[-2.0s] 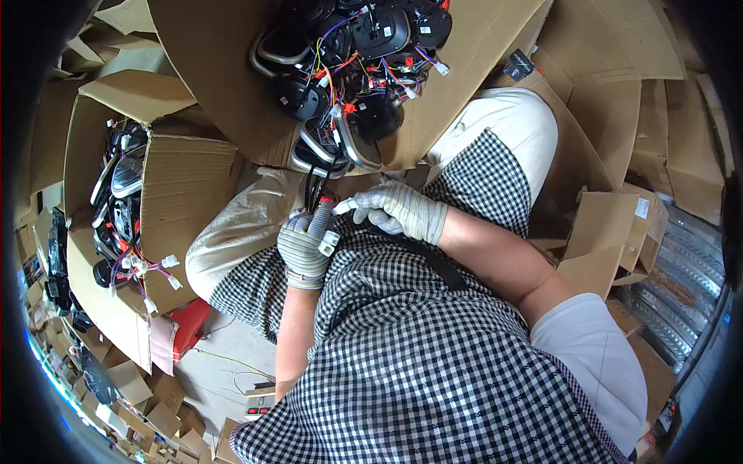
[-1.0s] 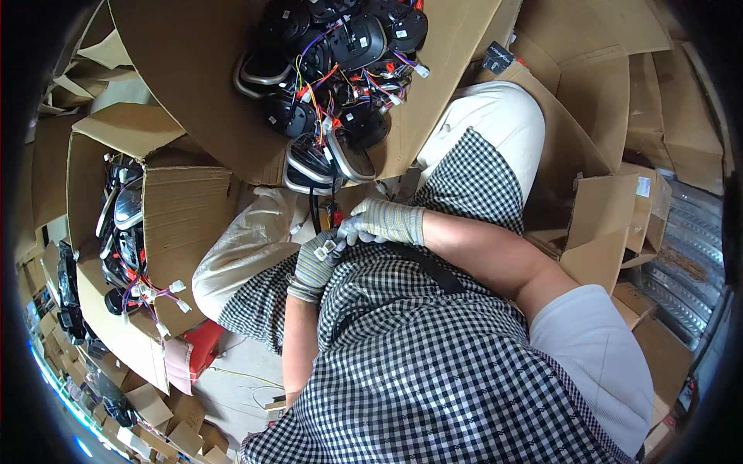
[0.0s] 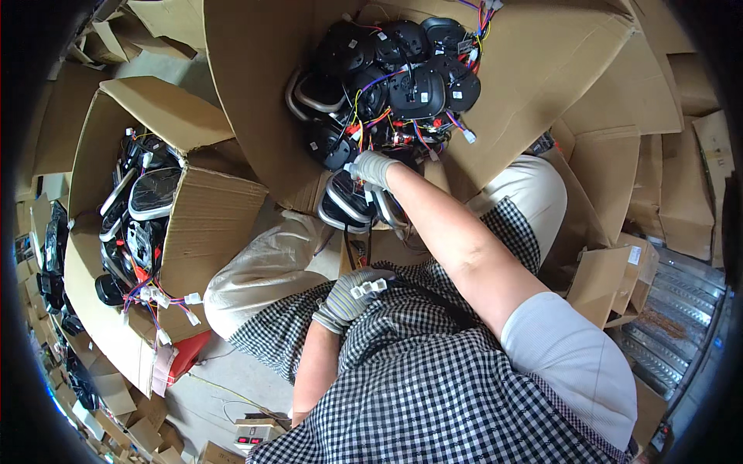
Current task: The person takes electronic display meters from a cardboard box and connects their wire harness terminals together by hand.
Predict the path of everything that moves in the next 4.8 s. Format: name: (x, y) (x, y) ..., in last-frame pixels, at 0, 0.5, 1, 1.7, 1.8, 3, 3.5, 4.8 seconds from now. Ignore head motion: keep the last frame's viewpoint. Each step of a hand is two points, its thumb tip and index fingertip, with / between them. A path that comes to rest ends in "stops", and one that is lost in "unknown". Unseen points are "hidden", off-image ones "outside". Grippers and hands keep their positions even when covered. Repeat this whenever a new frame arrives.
black display meter with silver rim: hidden (398, 81) (331, 172) (330, 179) (329, 181) (331, 179) (336, 181) (322, 195)
black display meter with silver rim: hidden hidden hidden hidden hidden hidden (359, 112) (378, 175)
test lead with white plug: (351, 168) (378, 83) (369, 137) (354, 249) (355, 253) (366, 258) hidden hidden
left hand: (381, 286)/(392, 276) (385, 275)/(391, 268) (307, 246)/(298, 234) (348, 254)/(347, 243) (351, 257)/(350, 247) (360, 258)/(363, 252) (373, 246)/(374, 250) (374, 248)/(367, 218)
right hand: (345, 171)/(353, 180) (374, 81)/(368, 89) (351, 250)/(354, 249) (367, 246)/(376, 244) (372, 251)/(381, 248) (375, 258)/(380, 260) (375, 121)/(372, 126) (375, 212)/(359, 211)

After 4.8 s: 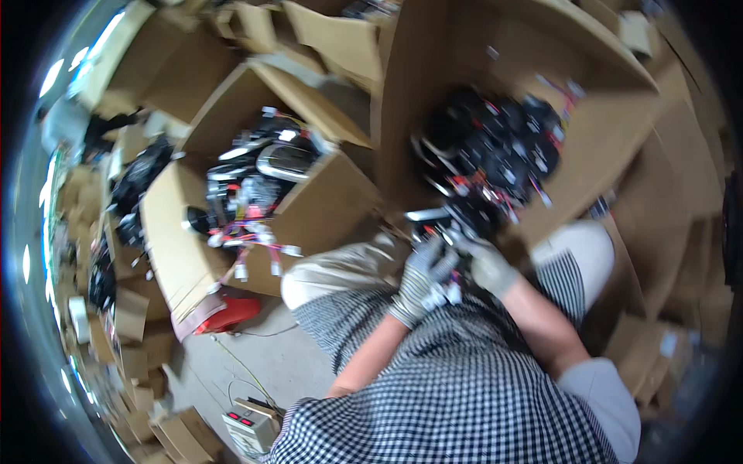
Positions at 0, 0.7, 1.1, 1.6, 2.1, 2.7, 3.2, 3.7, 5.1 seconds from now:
black display meter with silver rim: (427, 217) (433, 216) (434, 215) (428, 218) (446, 214) (444, 214) hidden hidden hidden
black display meter with silver rim: (474, 213) (476, 227) (475, 226) (460, 214) (408, 222) stops
black display meter with silver rim: (506, 169) (506, 169) (506, 169) (506, 169) (506, 169) (492, 187) (466, 234) (462, 234) (461, 238)
test lead with white plug: hidden (457, 258) (449, 276) (455, 199) (458, 284) (465, 199) (452, 277) (443, 252) (448, 277)
left hand: (455, 271)/(456, 246) (437, 274)/(441, 262) (443, 282)/(447, 276) (448, 294)/(451, 282) (447, 290)/(444, 284) (411, 267)/(404, 258) (386, 247)/(389, 237) (424, 267)/(427, 255) (434, 285)/(442, 280)
right hand: (464, 242)/(451, 238) (462, 261)/(458, 273) (455, 276)/(460, 290) (463, 223)/(468, 206) (472, 284)/(479, 284) (463, 203)/(466, 208) (459, 277)/(460, 276) (446, 251)/(445, 266) (449, 277)/(454, 288)

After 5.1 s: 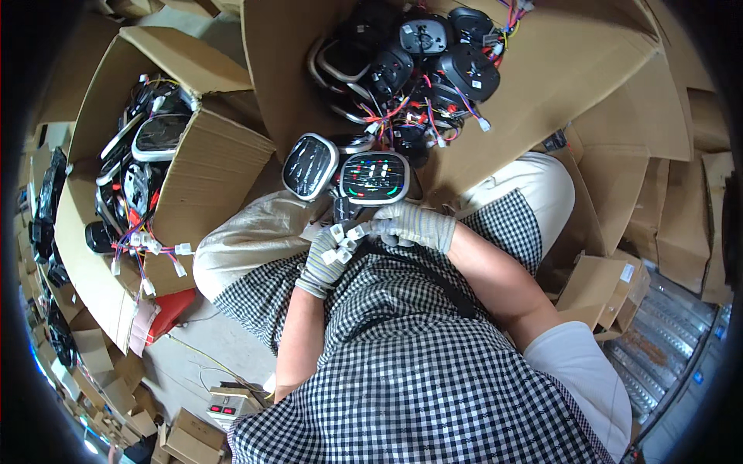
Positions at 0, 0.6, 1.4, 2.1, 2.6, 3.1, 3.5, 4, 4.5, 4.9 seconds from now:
bunch of black display meters with wire harnesses: (346, 174) (336, 213) (135, 124) (130, 148) (145, 141) (134, 148) (136, 137) stops
test lead with white plug: (366, 229) (502, 141) hidden hidden hidden hidden hidden hidden hidden hidden
left hand: (352, 236)/(360, 228) (267, 217)/(293, 204) (84, 164)/(82, 148) (135, 222)/(135, 226) (172, 197)/(157, 178) (182, 213)/(140, 197) outside outside unknown
right hand: (366, 229)/(376, 239) (507, 147)/(491, 144) (480, 140)/(466, 128) (375, 136)/(380, 139) (407, 130)/(410, 130) (410, 130)/(413, 130) (408, 168)/(397, 162) (404, 192)/(404, 185) (402, 191)/(393, 185) (387, 163)/(393, 159)

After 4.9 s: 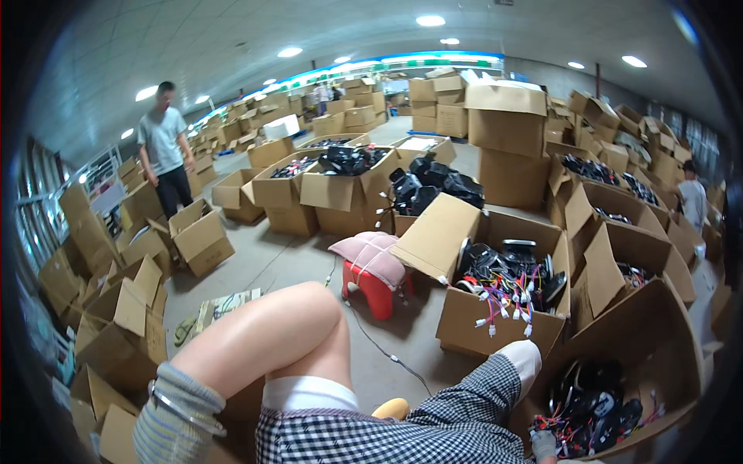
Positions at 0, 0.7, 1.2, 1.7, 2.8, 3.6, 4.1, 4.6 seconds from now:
left hand: (192, 400)/(230, 439) (322, 415)/(384, 457) (534, 386)/(573, 421) (519, 370)/(558, 413) (409, 367)/(429, 355) (368, 395)/(410, 384) (397, 400)/(442, 379) (386, 392)/(436, 381)
right hand: (534, 435)/(535, 438) (574, 425)/(569, 431) (580, 414)/(573, 412) (570, 400)/(567, 398) (565, 434)/(566, 435) (563, 434)/(562, 436) (561, 438)/(561, 440) (560, 440)/(560, 442)

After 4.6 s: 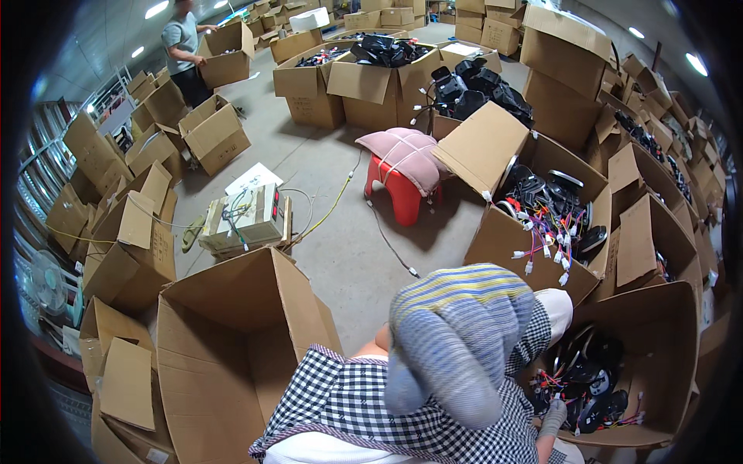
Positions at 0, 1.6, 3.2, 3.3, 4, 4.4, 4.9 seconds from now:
black display meter with silver rim: hidden hidden hidden hidden (561, 391) (581, 374) (594, 372)
test lead with white plug: hidden hidden hidden hidden hidden (571, 382) (573, 413)
right hand: (553, 402)/(553, 404) (551, 400)/(551, 401) (556, 374)/(549, 372) (554, 371)/(546, 370) (544, 385)/(543, 389) (567, 384)/(565, 385) (572, 411)/(564, 407)

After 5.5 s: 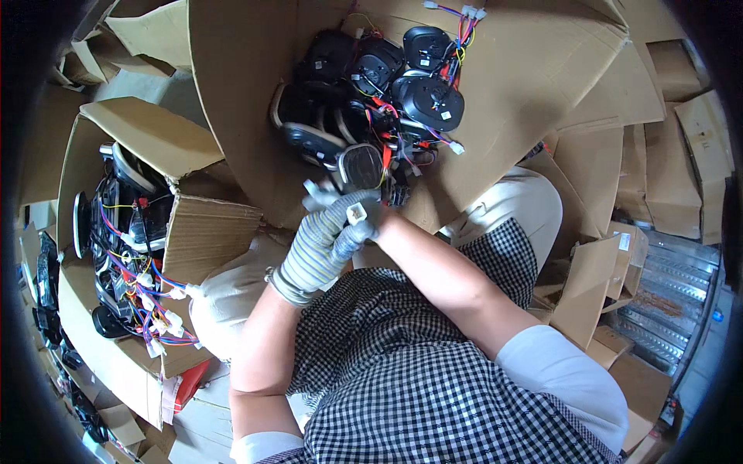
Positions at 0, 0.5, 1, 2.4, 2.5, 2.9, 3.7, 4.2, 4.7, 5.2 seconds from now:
black display meter with silver rim: (313, 142) (321, 168) (314, 167) (318, 184) stops
black display meter with silver rim: (361, 168) (361, 168) (361, 168) (361, 168) (361, 168) (351, 179) (350, 201) (358, 195) (362, 195) (356, 200)
test lead with white plug: (311, 188) (361, 241) (343, 261) (388, 207) (387, 193) (342, 207) (359, 211) (353, 265) (354, 267) (364, 246)
left hand: (369, 229)/(368, 202) (338, 261)/(340, 253) (336, 271)/(334, 257) (325, 272)/(321, 261) (325, 271)/(321, 259) (315, 242)/(308, 226) (330, 232)/(332, 232) (349, 277)/(349, 268) (349, 279)/(348, 271) (326, 252)/(324, 244)
right hand: (324, 197)/(316, 204) (366, 244)/(370, 255) (347, 265)/(353, 275) (381, 204)/(380, 214) (382, 189)/(377, 197) (349, 216)/(349, 217) (364, 216)/(366, 217) (369, 267)/(371, 265) (364, 270)/(367, 268) (365, 250)/(375, 252)

